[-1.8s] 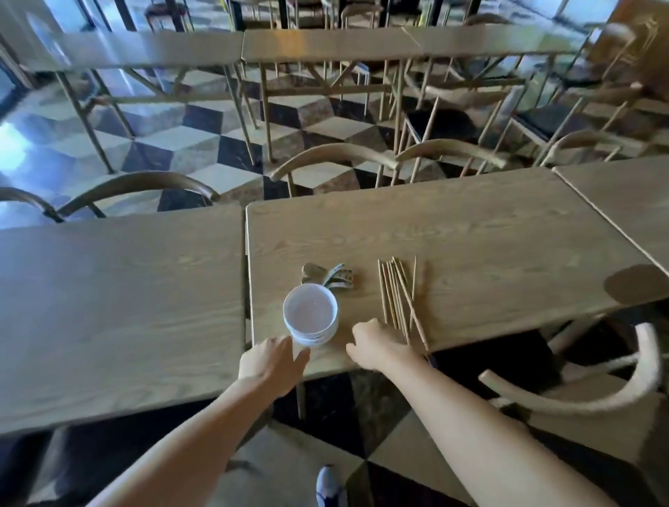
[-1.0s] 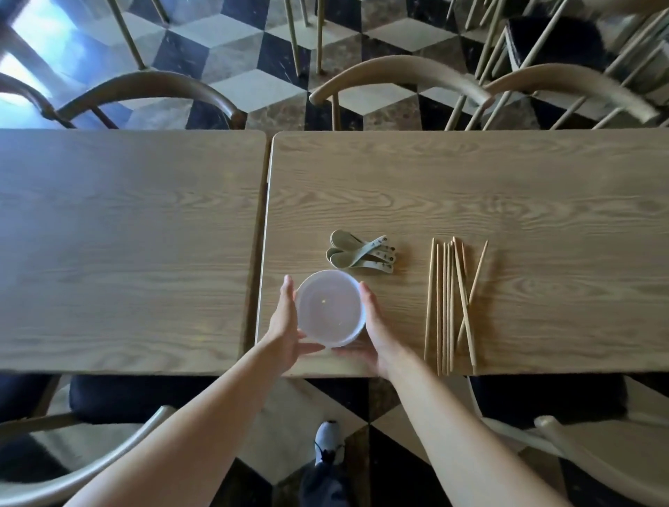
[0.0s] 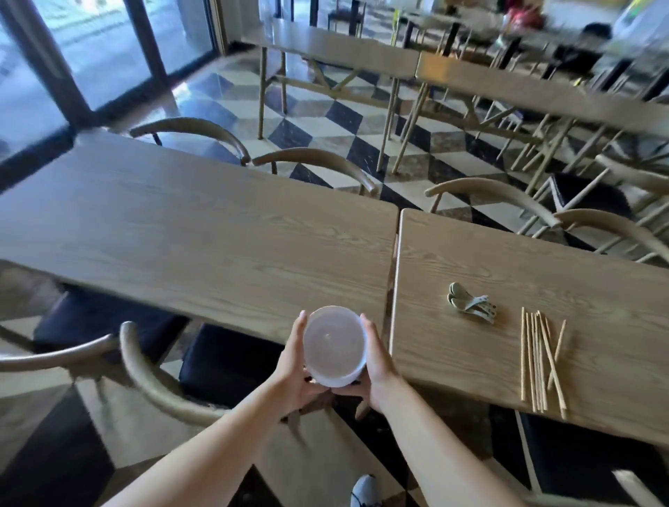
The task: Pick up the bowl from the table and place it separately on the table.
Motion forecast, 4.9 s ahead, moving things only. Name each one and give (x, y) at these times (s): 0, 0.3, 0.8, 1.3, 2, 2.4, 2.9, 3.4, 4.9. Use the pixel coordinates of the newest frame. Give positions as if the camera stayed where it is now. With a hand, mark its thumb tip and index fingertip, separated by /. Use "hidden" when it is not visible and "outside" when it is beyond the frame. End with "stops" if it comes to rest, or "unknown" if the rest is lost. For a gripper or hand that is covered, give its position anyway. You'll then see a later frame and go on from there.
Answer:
small white bowl: (334, 344) (219, 357) (204, 301) (209, 249) (178, 208) (179, 210) (172, 196) (234, 257) (228, 281)
left hand: (308, 312)/(328, 337) (179, 324)/(206, 345) (171, 268)/(190, 295) (185, 217)/(205, 246) (164, 182)/(178, 197) (156, 243)/(143, 234) (165, 245)/(145, 234) stops
right hand: (361, 313)/(340, 333) (244, 322)/(228, 351) (225, 273)/(215, 303) (226, 229)/(216, 253) (198, 193)/(194, 212) (189, 205)/(206, 208) (193, 199)/(194, 194) (251, 266)/(251, 263) (234, 231)/(233, 236)

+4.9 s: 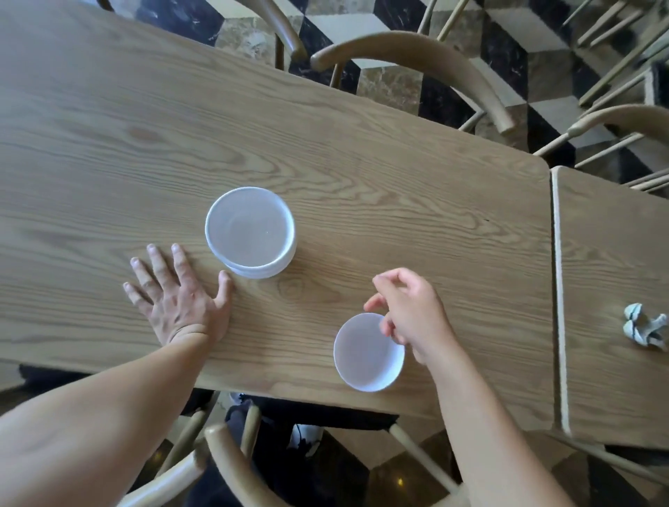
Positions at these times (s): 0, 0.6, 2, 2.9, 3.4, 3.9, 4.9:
small white bowl: (250, 229) (258, 232) (382, 273) (393, 171) (399, 131) (391, 131) (391, 131)
small white bowl: hidden hidden (254, 238) (254, 238) (254, 238) (254, 238) (282, 299)
left hand: (222, 272)/(170, 249) (224, 274)/(171, 249) (222, 274)/(169, 249) (222, 277)/(169, 250) (224, 281)/(171, 254) (213, 284)/(159, 262) (225, 287)/(189, 252)
right hand: (379, 281)/(377, 288) (289, 227)/(298, 227) (409, 295)/(419, 293) (411, 202)/(422, 192) (417, 152)/(419, 149) (307, 211)/(312, 226) (323, 317)/(326, 321)

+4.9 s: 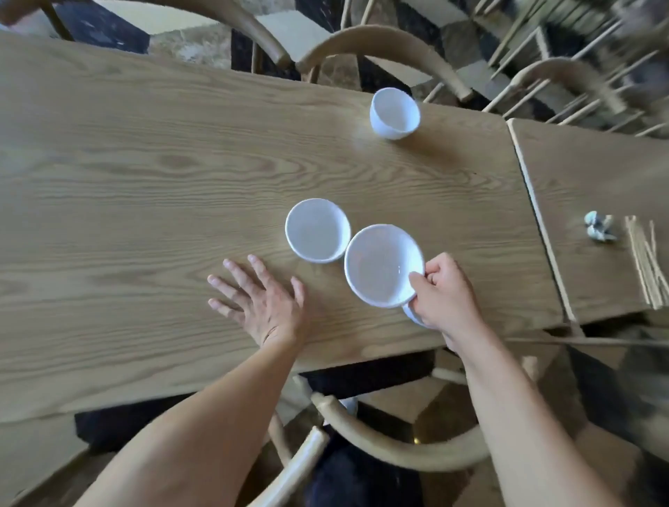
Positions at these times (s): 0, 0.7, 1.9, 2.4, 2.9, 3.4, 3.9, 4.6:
small white bowl: (384, 266) (224, 329) (103, 324) stops
small white bowl: (318, 230) (318, 230) (318, 230) (292, 228) (139, 212) (140, 132) (128, 66) (128, 69)
left hand: (297, 281)/(253, 260) (59, 320)/(21, 286) (54, 323)/(26, 289) stops
right hand: (412, 274)/(420, 275) (265, 328)/(270, 328) (311, 261)/(315, 286) (299, 272)/(290, 261) (164, 241)/(165, 233) (150, 164)/(150, 161) (127, 101)/(115, 97) (199, 229)/(185, 228)

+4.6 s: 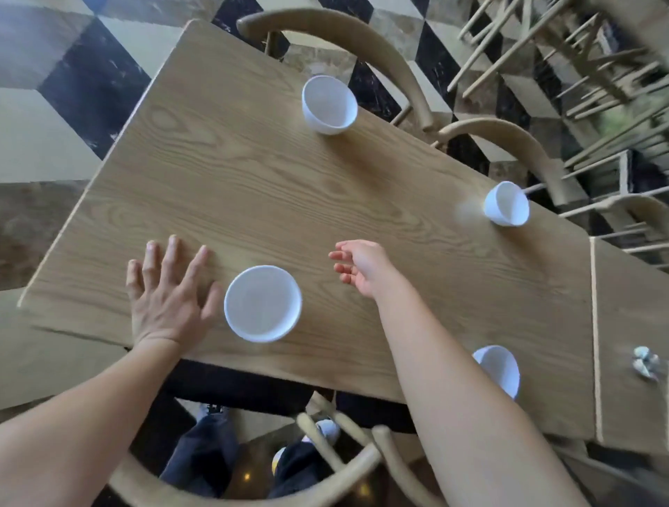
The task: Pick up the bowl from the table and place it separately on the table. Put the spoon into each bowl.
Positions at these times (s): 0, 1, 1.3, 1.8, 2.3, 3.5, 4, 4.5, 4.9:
pale green soup spoon: (646, 364) (646, 364) (646, 364) (646, 364) (646, 364) (645, 375) outside outside outside
left hand: (216, 290)/(202, 254) outside outside outside outside (663, 386)/(661, 395) outside outside outside
right hand: (343, 252)/(337, 249) outside outside outside outside (655, 393)/(646, 383) outside outside outside

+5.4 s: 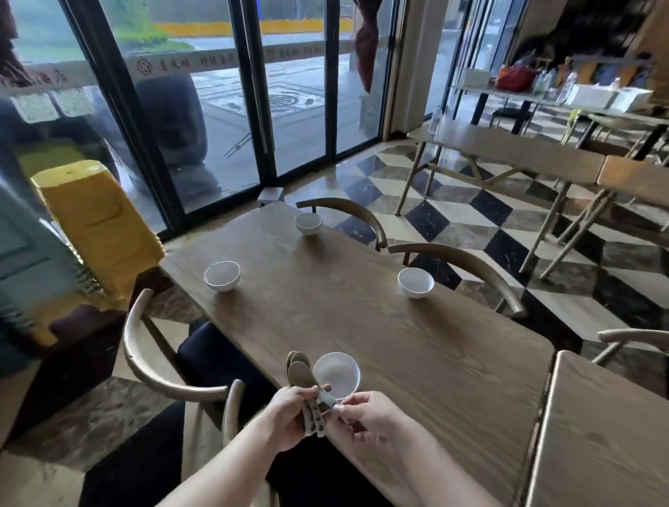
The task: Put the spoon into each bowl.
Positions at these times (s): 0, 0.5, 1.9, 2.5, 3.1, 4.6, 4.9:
pale green soup spoon: (314, 387) (341, 365) (342, 382) hidden hidden hidden hidden
pale green soup spoon: hidden (312, 354) (305, 360) (342, 347) (339, 345) (419, 285) (422, 285)
left hand: (318, 393)/(331, 392) (325, 357)/(328, 362) (307, 363)/(309, 365) (347, 352)/(346, 359) (334, 355)/(344, 352) (378, 286)/(379, 288) (377, 281)/(378, 284)
right hand: (335, 413)/(337, 411) (359, 387)/(358, 383) (366, 399)/(372, 403) (331, 366)/(335, 367) (343, 365)/(346, 361) (430, 290)/(437, 294) (436, 292)/(444, 293)

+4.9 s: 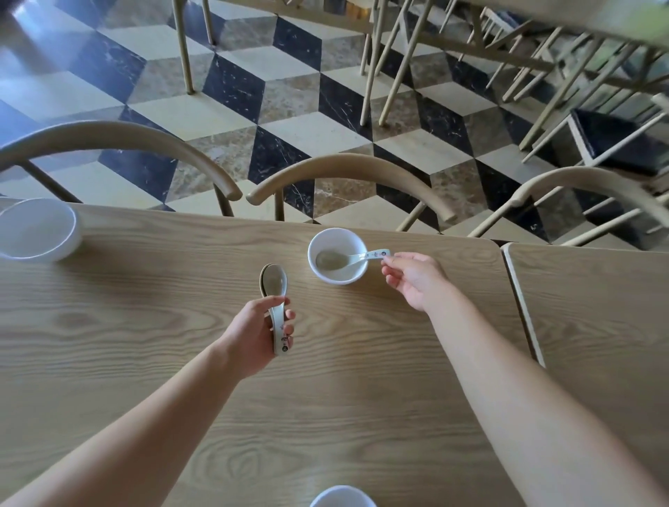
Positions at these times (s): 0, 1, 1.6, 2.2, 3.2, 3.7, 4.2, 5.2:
pale green soup spoon: (277, 306) outside outside outside outside outside outside outside
pale green soup spoon: hidden hidden outside hidden outside outside outside (23, 225)
left hand: (290, 304)/(292, 305) outside outside unknown
right hand: (382, 265)/(391, 258) outside unknown

